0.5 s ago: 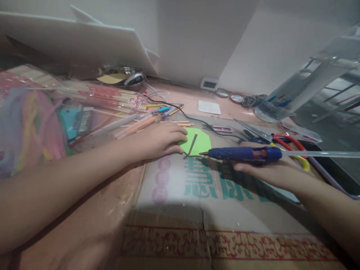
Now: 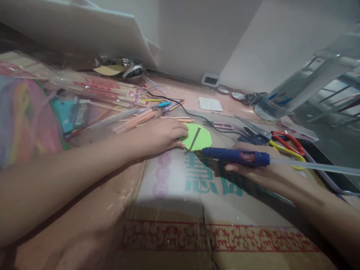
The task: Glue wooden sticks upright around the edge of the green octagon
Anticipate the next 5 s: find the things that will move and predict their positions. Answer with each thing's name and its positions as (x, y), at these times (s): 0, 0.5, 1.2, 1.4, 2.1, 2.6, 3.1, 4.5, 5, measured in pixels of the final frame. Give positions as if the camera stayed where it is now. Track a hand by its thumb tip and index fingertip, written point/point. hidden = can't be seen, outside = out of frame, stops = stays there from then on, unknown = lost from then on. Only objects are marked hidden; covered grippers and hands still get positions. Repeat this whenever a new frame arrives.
blue hot glue gun: (236, 156) (235, 162) (237, 162) (238, 161) (243, 159) (245, 155) (322, 108) hidden (224, 93)
right hand: (220, 167)/(231, 165) (221, 169)/(232, 168) (224, 170)/(235, 169) (224, 169)/(236, 168) (229, 167)/(239, 166) (231, 163)/(242, 162) (285, 121)/(270, 131) unknown

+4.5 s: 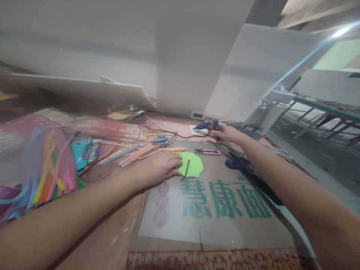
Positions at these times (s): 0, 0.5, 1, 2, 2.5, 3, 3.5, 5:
pink thread snips: (208, 151) (205, 152) (210, 165) (198, 180) (199, 179) (208, 172) (205, 177) (210, 180)

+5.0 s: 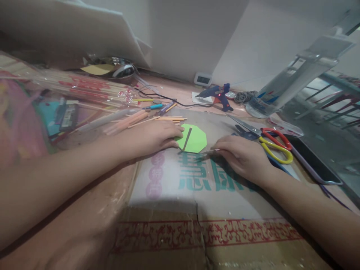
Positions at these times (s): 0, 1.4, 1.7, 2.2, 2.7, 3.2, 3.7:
green octagon: (192, 139) (192, 139) (192, 139) (193, 137) (190, 148) (186, 144) (183, 140)
pink thread snips: (212, 153) (211, 159) (243, 123) (227, 134) (229, 162) (202, 153) (198, 147)
short wooden stick: (187, 140) (187, 140) (187, 140) (186, 137) (175, 131) (173, 123) (175, 114)
left hand: (178, 144)/(182, 140) (180, 144)/(182, 141) (179, 143)/(181, 140) (180, 141)/(177, 138) (170, 129)/(181, 130) (163, 119)/(171, 121) (158, 119)/(161, 122)
right hand: (218, 151)/(209, 151) (216, 158)/(207, 159) (240, 128)/(235, 133) (213, 135)/(202, 130) (221, 157)/(205, 150) (195, 161)/(190, 144) (196, 147)/(193, 144)

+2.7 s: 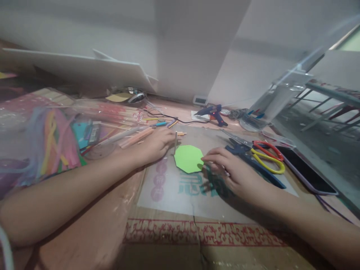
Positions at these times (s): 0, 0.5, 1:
green octagon: (188, 158) (185, 155) (183, 151)
pink thread snips: (221, 170) (200, 163) (196, 158)
short wooden stick: (175, 144) (174, 138) (176, 131)
left hand: (172, 142)/(181, 143) (166, 135)/(172, 136) (162, 135)/(165, 137)
right hand: (214, 166)/(201, 160) (193, 170)/(189, 155) (194, 158)/(192, 155)

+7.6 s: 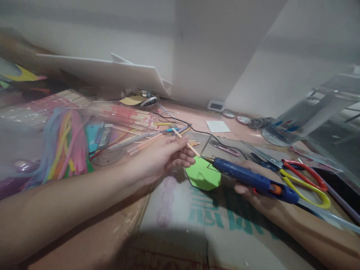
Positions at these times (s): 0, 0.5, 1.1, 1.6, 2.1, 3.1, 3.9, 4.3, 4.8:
blue hot glue gun: hidden (278, 111) (227, 120) stops
short wooden stick: (187, 143) (182, 133) (189, 143) (192, 145) stops
left hand: (188, 137)/(191, 151) (187, 137)/(184, 142) (191, 145)/(187, 151) (194, 147)/(188, 153) (194, 149)/(190, 154) (194, 151)/(190, 156) (195, 156)/(190, 157) (196, 157)/(191, 157) (189, 149)/(201, 129)

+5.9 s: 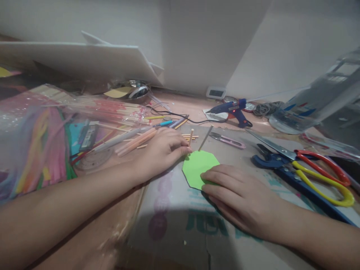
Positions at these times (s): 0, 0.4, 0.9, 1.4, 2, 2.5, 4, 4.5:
left hand: (193, 149)/(189, 155) (194, 150)/(190, 155) (193, 151)/(190, 155) (193, 154)/(198, 125) (182, 140)/(185, 117) (176, 134)/(179, 126) (188, 181)/(191, 164) (189, 181)/(191, 165)
right hand: (212, 197)/(202, 193) (212, 196)/(202, 193) (211, 197)/(202, 193) (215, 198)/(203, 193) (219, 200)/(217, 202) (231, 159)/(232, 168) (231, 154)/(226, 148) (208, 146)/(205, 138)

